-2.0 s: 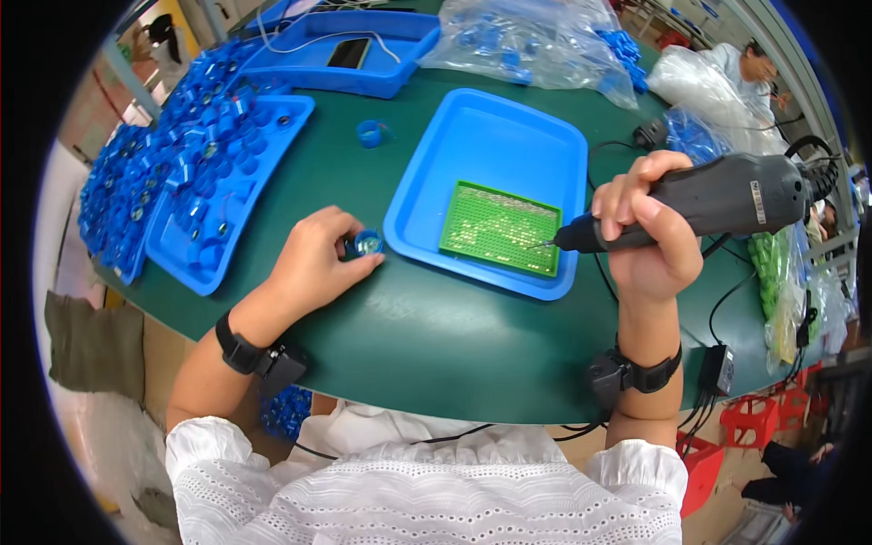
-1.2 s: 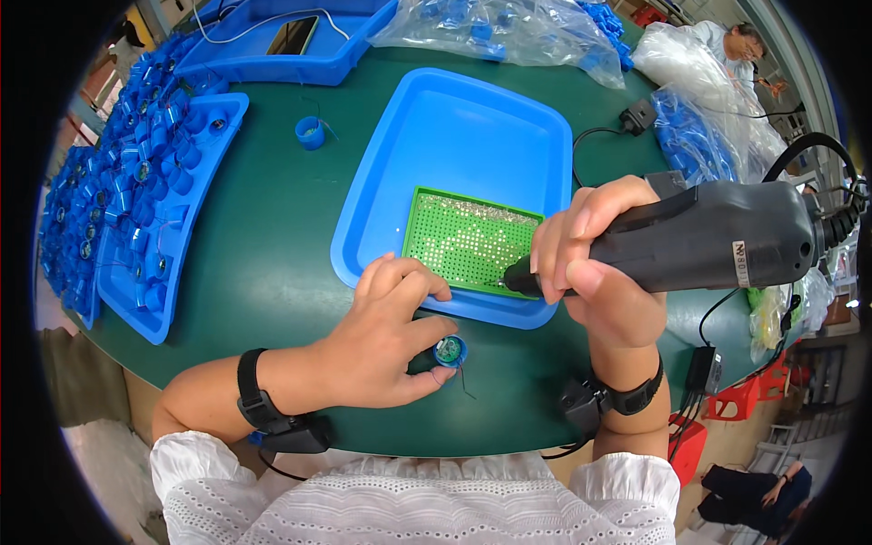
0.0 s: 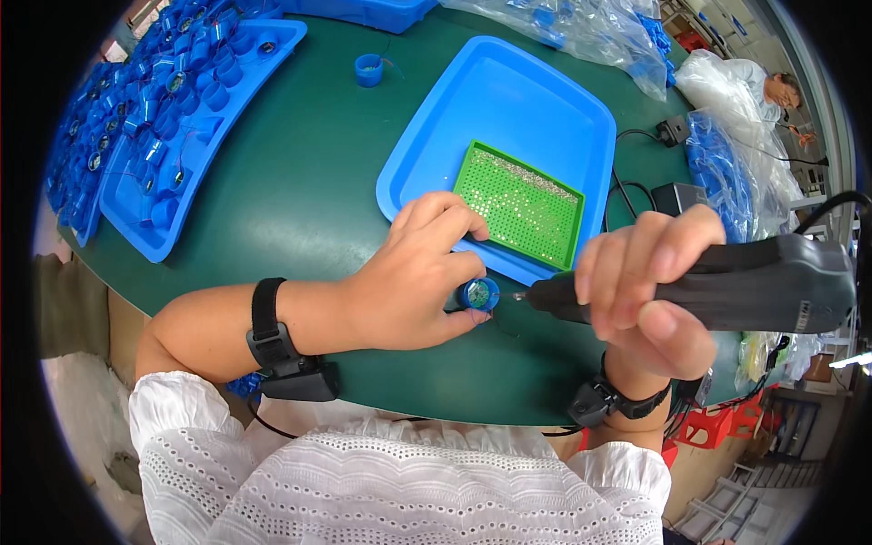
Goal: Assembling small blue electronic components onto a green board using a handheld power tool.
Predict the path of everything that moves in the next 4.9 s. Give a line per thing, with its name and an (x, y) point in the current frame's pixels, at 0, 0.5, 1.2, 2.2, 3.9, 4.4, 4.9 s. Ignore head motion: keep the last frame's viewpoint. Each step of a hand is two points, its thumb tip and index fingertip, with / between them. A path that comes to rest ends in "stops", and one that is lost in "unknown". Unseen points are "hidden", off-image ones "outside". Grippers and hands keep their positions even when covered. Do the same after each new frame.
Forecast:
dark gray electric screwdriver: (702, 289) (682, 285) (674, 289) (702, 306) (693, 339) (691, 339) (686, 348)
left hand: (470, 313)/(474, 280) (469, 313)/(475, 281) (472, 313)/(474, 279) (482, 285)/(482, 281) (470, 287)/(468, 284) unknown
right hand: (656, 323)/(671, 258) (587, 304)/(616, 254) (569, 309)/(594, 263) (706, 329)/(724, 264) (639, 361)/(667, 300) (634, 353)/(662, 290) (623, 361)/(656, 294)

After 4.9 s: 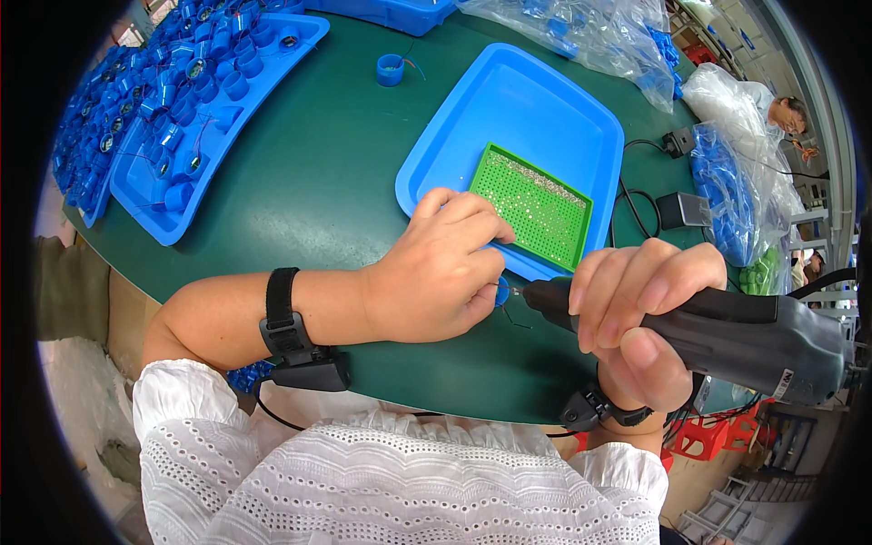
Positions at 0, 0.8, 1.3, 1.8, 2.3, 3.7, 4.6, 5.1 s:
dark gray electric screwdriver: (692, 331) (702, 322) (699, 302) (689, 313) (720, 331) (685, 322) (671, 322) (659, 316)
small blue round cap with circuit board and wire: (499, 290) (491, 290) stops
left hand: (483, 283)/(482, 281) (483, 300)/(499, 271) (479, 306)/(498, 277) (486, 309)/(484, 270) (493, 292)/(498, 266) (481, 307)/(485, 276) stops
right hand: (635, 342)/(664, 282) (646, 334)/(675, 277) (649, 318)/(670, 258) (606, 319)/(633, 267) (704, 361)/(728, 305) (587, 328)/(613, 274) (554, 315)/(580, 278) (542, 312)/(571, 286)

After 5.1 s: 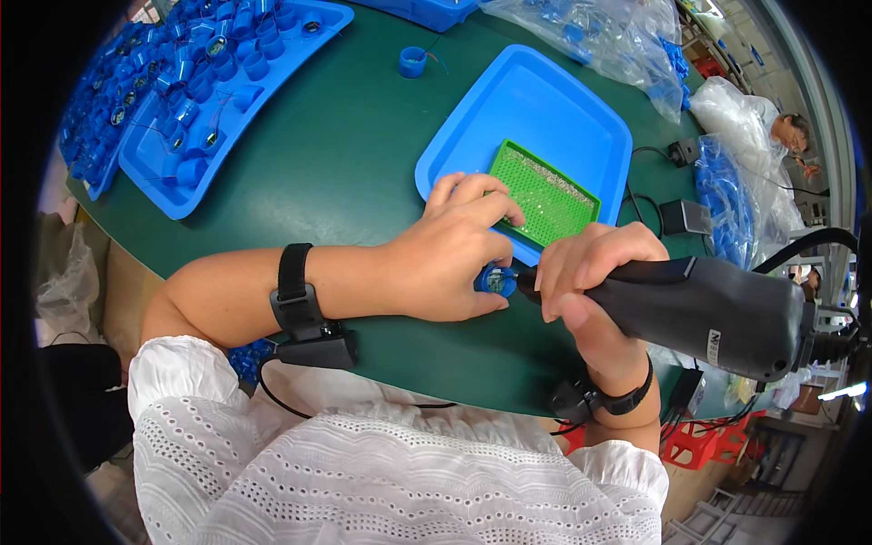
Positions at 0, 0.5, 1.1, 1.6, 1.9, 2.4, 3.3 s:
dark gray electric screwdriver: (668, 307) (677, 274) (717, 231) (708, 232) (709, 235) (719, 252) (678, 312)
right hand: (557, 299)/(587, 274) (575, 282)/(596, 243) (665, 220)/(683, 190) (652, 232)/(667, 193) (642, 221)/(665, 196) (664, 244)/(683, 208) (572, 305)/(604, 276)

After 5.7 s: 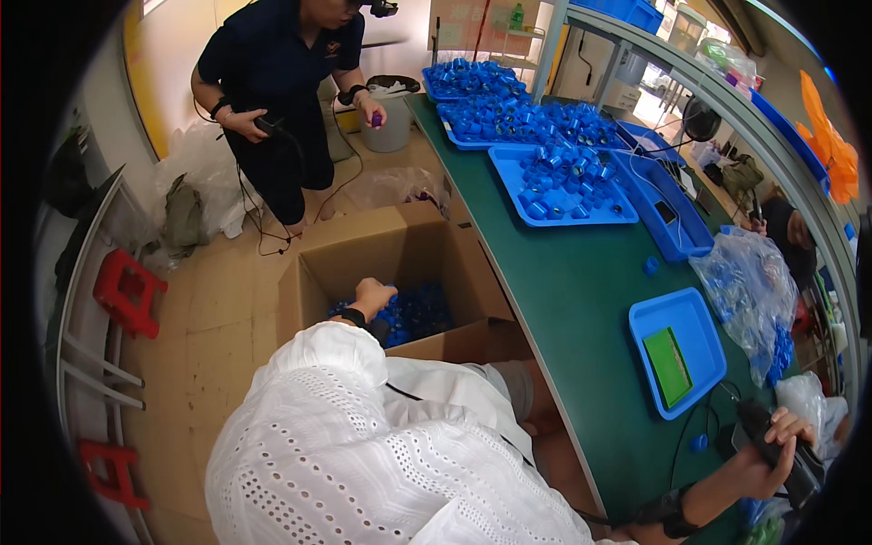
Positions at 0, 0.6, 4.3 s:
left hand: (395, 290)/(387, 293) (403, 363)/(393, 352) (588, 291)/(579, 291)
right hand: (788, 443)/(801, 424) (789, 452)/(804, 434) (793, 472)/(797, 470)

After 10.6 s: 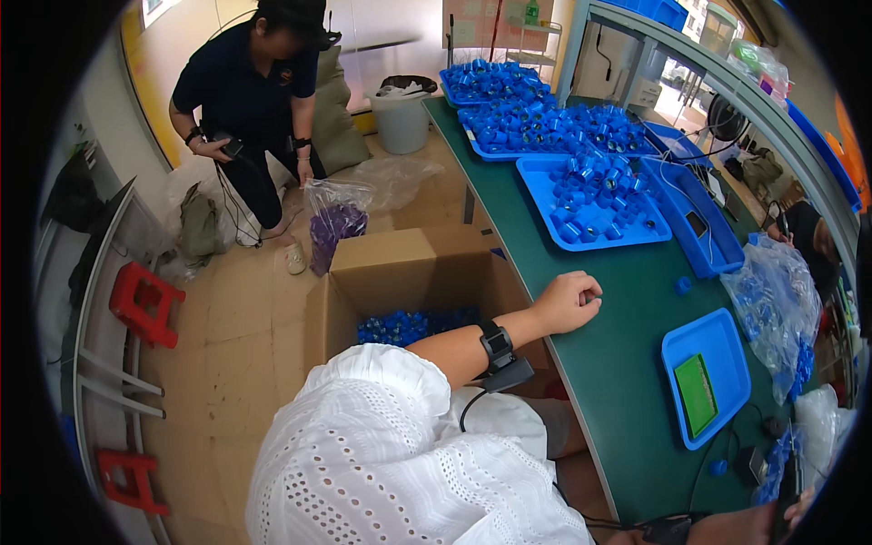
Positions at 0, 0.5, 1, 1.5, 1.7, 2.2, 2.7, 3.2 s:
left hand: (595, 301)/(595, 295) (511, 226)/(482, 199) (498, 313)/(500, 316) (495, 177)/(516, 166) (657, 255)/(669, 237) (778, 505)/(823, 443) (547, 539)/outside (673, 294)/(682, 265)

